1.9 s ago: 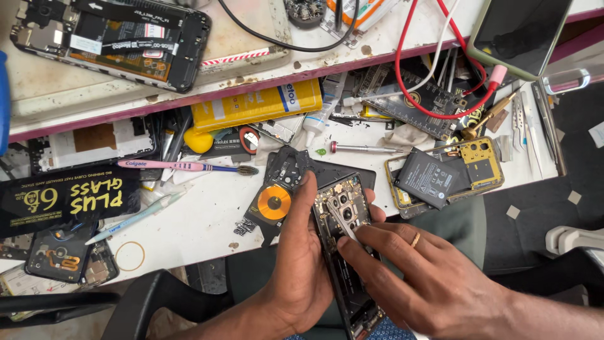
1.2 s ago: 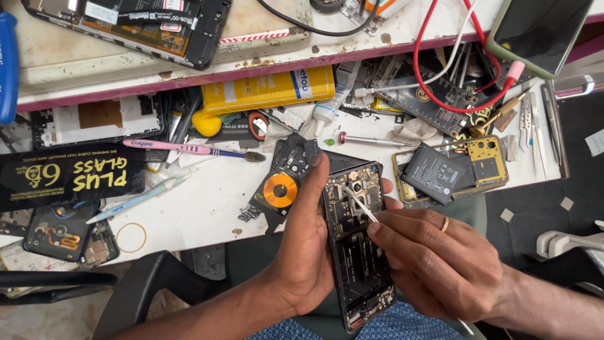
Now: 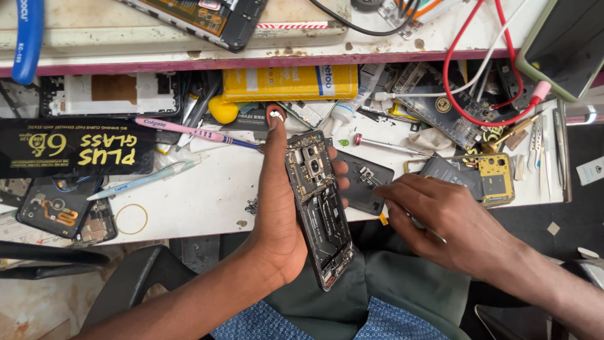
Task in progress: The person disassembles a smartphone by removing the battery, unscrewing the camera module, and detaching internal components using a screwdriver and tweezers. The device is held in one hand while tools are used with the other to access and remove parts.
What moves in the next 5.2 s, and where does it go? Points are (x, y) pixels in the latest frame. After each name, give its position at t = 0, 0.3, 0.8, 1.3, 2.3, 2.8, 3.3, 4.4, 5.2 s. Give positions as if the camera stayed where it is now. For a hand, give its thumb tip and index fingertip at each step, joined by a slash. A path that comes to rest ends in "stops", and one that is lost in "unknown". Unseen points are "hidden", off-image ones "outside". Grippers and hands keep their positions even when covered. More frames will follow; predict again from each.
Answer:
opened black smartphone: (319, 208) (321, 207) (346, 222) (352, 226) (341, 213) (340, 212) (344, 216) (351, 220) (347, 216)
long steel tweezers: (410, 213) (434, 209) (435, 240) (427, 245) (436, 243) (434, 239) (429, 234) (424, 232) (448, 246)
triple-lens camera module: (314, 163) (315, 162) (341, 177) (347, 179) (358, 167) (356, 167) (358, 167) (356, 169) (363, 173)
left hand: (271, 121)/(329, 154) (272, 123)/(330, 151) (292, 129)/(373, 163) (296, 132)/(381, 166) (279, 120)/(365, 151) (276, 119)/(361, 147) (283, 125)/(366, 157) (293, 121)/(383, 164) (311, 126)/(375, 158)
right hand: (394, 212)/(379, 192) (405, 202)/(394, 177) (408, 238)/(404, 211) (399, 236)/(396, 208) (415, 226)/(409, 204) (417, 224)/(409, 203) (414, 215)/(403, 201) (411, 217)/(403, 206) (418, 234)/(417, 209)

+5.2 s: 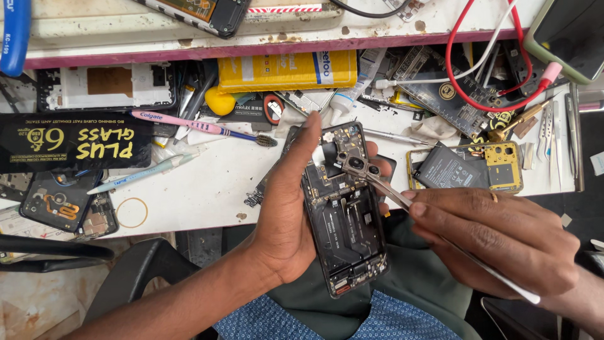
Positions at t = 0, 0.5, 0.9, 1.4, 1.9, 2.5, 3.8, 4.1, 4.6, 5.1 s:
opened black smartphone: (343, 210) (338, 205) (337, 206) (276, 163) (293, 172) (296, 176) (332, 200) stops
long steel tweezers: (448, 239) (447, 234) (449, 234) (447, 196) (412, 192) (405, 193) (446, 223) (446, 224) (459, 221) (457, 235)
triple-lens camera module: (360, 165) (360, 165) (365, 166) (374, 147) (356, 155) (353, 156) hidden hidden hidden hidden
left hand: (304, 117)/(371, 149) (339, 143)/(367, 144) (337, 136)/(367, 148) (223, 84)/(274, 108) (247, 92)/(299, 116) (255, 94)/(301, 119) (294, 105)/(363, 140) (300, 108)/(371, 150) (308, 110)/(375, 152) (307, 111)/(375, 150)
right hand: (417, 227)/(415, 202) (422, 230)/(418, 198) (423, 226)/(420, 199) (415, 183)/(411, 167) (396, 194)/(384, 175) (390, 196)/(380, 174) (414, 220)/(426, 185) (417, 227)/(416, 200) (425, 217)/(427, 208) (430, 236)/(426, 218)

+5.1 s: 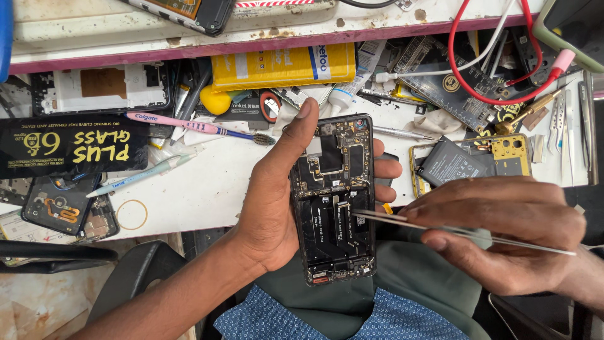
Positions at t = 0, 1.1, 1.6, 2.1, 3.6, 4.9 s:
opened black smartphone: (334, 199) (352, 208) (353, 211) (353, 247) (349, 232) (359, 231)
long steel tweezers: (462, 232) (518, 178) (528, 180) (472, 158) (508, 162) (529, 141)
left hand: (299, 108)/(374, 146) (329, 123)/(398, 155) (353, 155)/(394, 176) (339, 160)/(414, 224) (306, 130)/(396, 169) (324, 134)/(399, 177)
right hand: (434, 234)/(429, 215) (521, 182)/(481, 150) (535, 173)/(475, 163) (495, 113)/(442, 168) (544, 105)/(482, 174) (540, 129)/(500, 157)

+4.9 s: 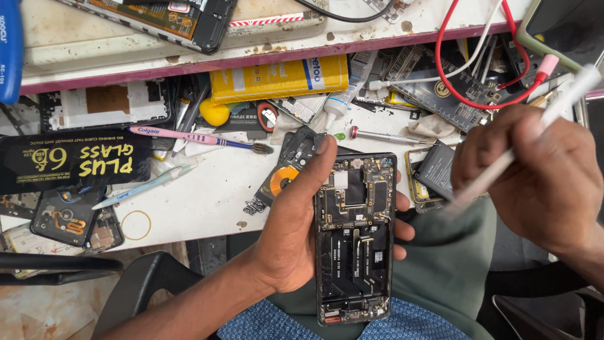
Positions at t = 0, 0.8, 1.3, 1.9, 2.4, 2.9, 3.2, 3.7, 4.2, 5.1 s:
opened black smartphone: (355, 236) (377, 239) (382, 237) (382, 228) (382, 230) (391, 242) (388, 244) (388, 243) (387, 239) (384, 238)
long steel tweezers: (521, 142) (455, 146) (465, 148) (444, 161) (447, 169) (445, 165) (447, 172) stops
left hand: (317, 142)/(393, 181) (357, 214)/(400, 179) (364, 198)/(405, 180) (359, 204)/(383, 175) (369, 225)/(382, 180) (381, 248)/(401, 194) (379, 212)/(402, 188) (383, 209)/(404, 191) (379, 200)/(403, 186) (363, 213)/(389, 184)
right hand: (531, 130)/(493, 158) (434, 167)/(416, 161) (444, 167)/(427, 162) (417, 232)/(411, 134) (414, 235)/(411, 138) (431, 191)/(413, 170) (426, 196)/(412, 178) (429, 195)/(406, 172) (432, 197)/(408, 162) (427, 198)/(406, 161)

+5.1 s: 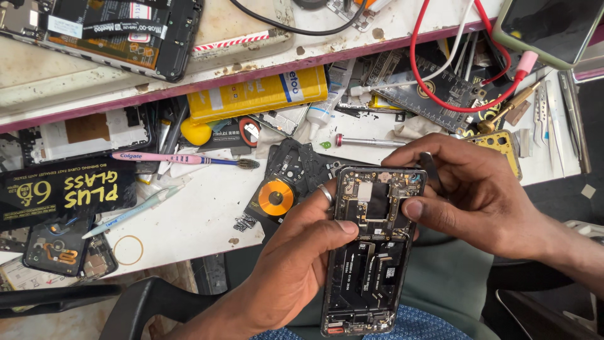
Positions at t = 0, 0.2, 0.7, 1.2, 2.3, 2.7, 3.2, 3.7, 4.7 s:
opened black smartphone: (372, 249) (371, 251) (370, 249) (366, 244) (284, 222) (290, 196) (381, 177) (368, 187) (373, 188)
long steel tweezers: (433, 179) (432, 182) (432, 180) (469, 164) (411, 230) (420, 230) (489, 162) (482, 171) (492, 173)
left hand: (347, 227)/(375, 193) (350, 226)/(376, 191) (353, 217)/(377, 190) (350, 209)/(378, 181) (247, 198)/(280, 164) (186, 176)/(254, 139) (315, 188)/(313, 166) (336, 197)/(314, 173) (334, 206)/(315, 176)
right hand: (413, 206)/(390, 167) (412, 210)/(389, 169) (415, 203)/(392, 173) (499, 124)/(439, 149) (359, 206)/(410, 240) (369, 257)/(366, 247) (462, 118)/(457, 146) (448, 144)/(450, 164) (458, 148)/(455, 163)

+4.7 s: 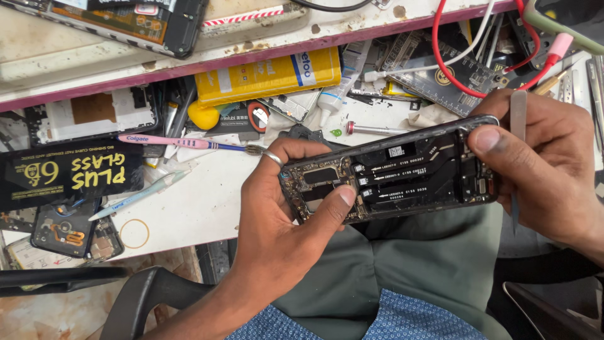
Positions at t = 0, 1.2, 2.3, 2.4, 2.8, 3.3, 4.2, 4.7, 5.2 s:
opened black smartphone: (389, 174) (389, 180) (389, 197) (394, 191) (398, 181) (320, 187) (354, 225) (363, 226) (368, 226)
long steel tweezers: (517, 161) (518, 170) (518, 176) (527, 168) (535, 148) (437, 226) (441, 218) stops
left hand: (350, 190)/(329, 160) (347, 193)/(328, 167) (344, 199)/(325, 177) (345, 196)/(330, 167) (350, 189)/(333, 155) (315, 165)/(309, 129) (377, 235)/(365, 196) (375, 240)/(373, 204) (378, 238)/(379, 201)
right hand: (482, 134)/(476, 151) (481, 148)/(473, 159) (474, 180)/(476, 175) (480, 173)/(479, 168) (488, 151)/(486, 153) (403, 252)/(398, 230) (398, 235)/(383, 223) (399, 237)/(395, 234) (396, 240)/(388, 235)

